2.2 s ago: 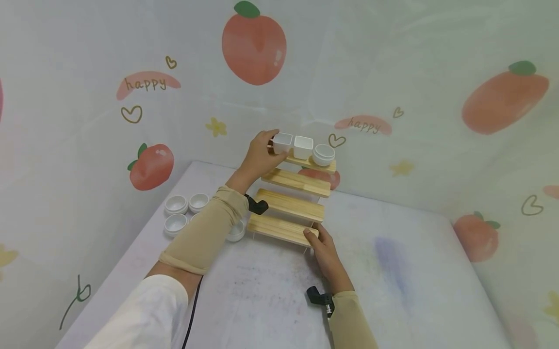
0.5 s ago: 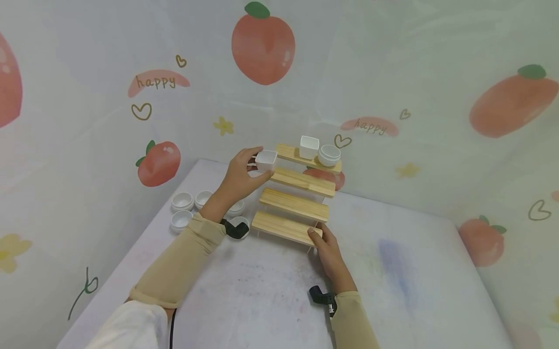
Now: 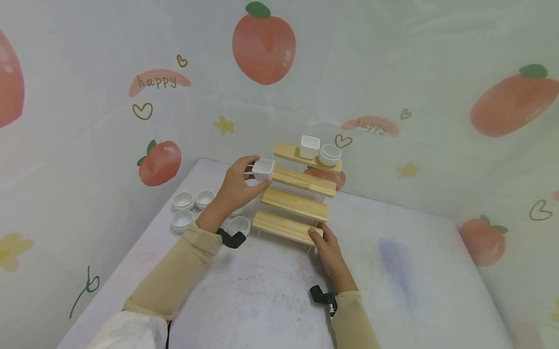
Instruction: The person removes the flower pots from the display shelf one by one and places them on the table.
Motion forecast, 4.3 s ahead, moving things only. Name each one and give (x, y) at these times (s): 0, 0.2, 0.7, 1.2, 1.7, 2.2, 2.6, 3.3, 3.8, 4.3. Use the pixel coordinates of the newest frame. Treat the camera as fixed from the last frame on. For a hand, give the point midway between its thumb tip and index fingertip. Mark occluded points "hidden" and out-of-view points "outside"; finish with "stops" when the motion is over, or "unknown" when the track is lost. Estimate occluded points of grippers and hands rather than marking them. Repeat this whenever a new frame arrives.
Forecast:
white square flower pot: (263, 170) (262, 173) (256, 183) (250, 193) (248, 205) (252, 220) (253, 228) (254, 240) (249, 244) (249, 246)
left hand: (262, 169) (260, 173) (254, 184) (249, 193) (247, 206) (251, 222) (251, 229) (251, 244) (248, 247) (248, 250)

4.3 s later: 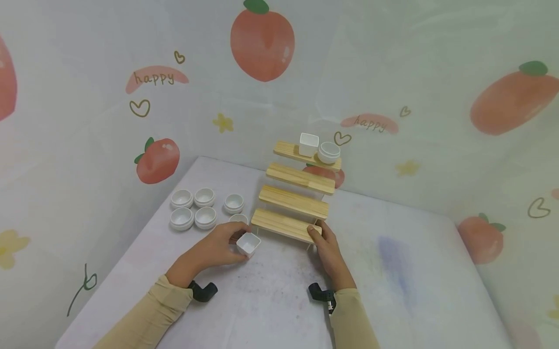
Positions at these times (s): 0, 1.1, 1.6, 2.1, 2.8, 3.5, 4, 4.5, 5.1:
left hand: (247, 248) (247, 249) (246, 249) (248, 247) (254, 228) (260, 218) (264, 209) (266, 204) (269, 199)

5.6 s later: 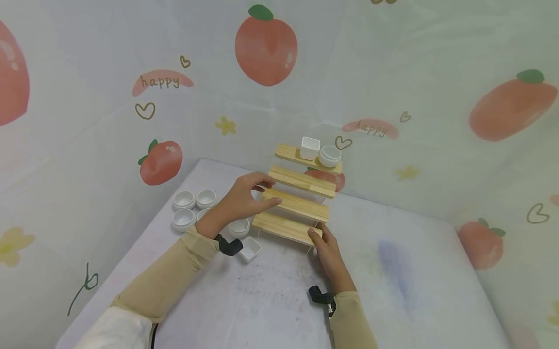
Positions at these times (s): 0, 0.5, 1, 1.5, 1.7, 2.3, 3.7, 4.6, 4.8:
left hand: (276, 194) (281, 189) (281, 179) (284, 172) (285, 168) (289, 158) (305, 143) stops

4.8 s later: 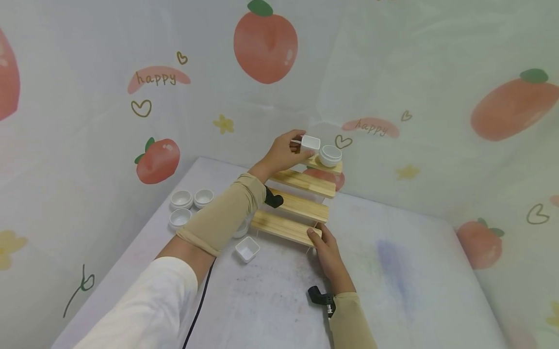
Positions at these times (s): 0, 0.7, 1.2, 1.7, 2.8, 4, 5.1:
white square flower pot: (310, 145) (309, 146) (307, 146) (305, 148) (300, 151) (290, 161) (266, 184)
left hand: (308, 142) (306, 143) (304, 143) (302, 144) (296, 148) (286, 160) (263, 183)

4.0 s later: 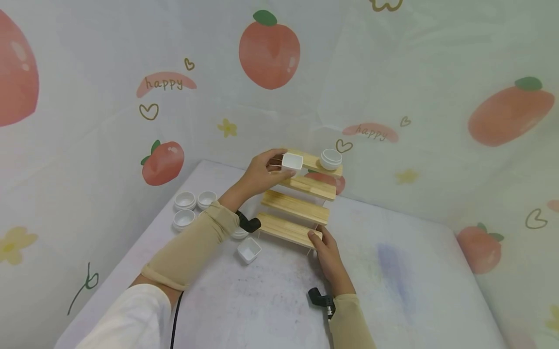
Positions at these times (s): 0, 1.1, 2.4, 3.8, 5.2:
white square flower pot: (292, 164) (269, 185) (240, 208) (224, 226) (222, 241)
left hand: (288, 162) (265, 184) (237, 209) (219, 229) (217, 244)

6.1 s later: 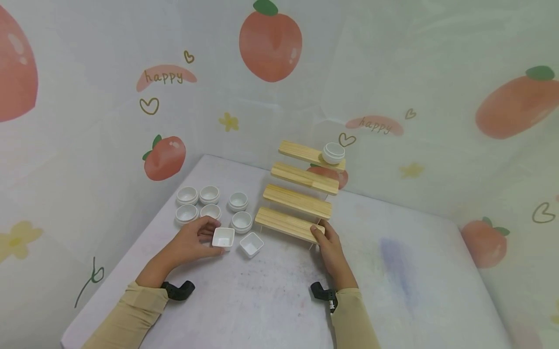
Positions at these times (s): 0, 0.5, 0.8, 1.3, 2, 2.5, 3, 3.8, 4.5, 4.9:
left hand: (219, 241) (220, 237) (223, 234) (229, 225) (246, 213) (252, 203) (258, 194) (267, 182) (273, 175) (278, 172)

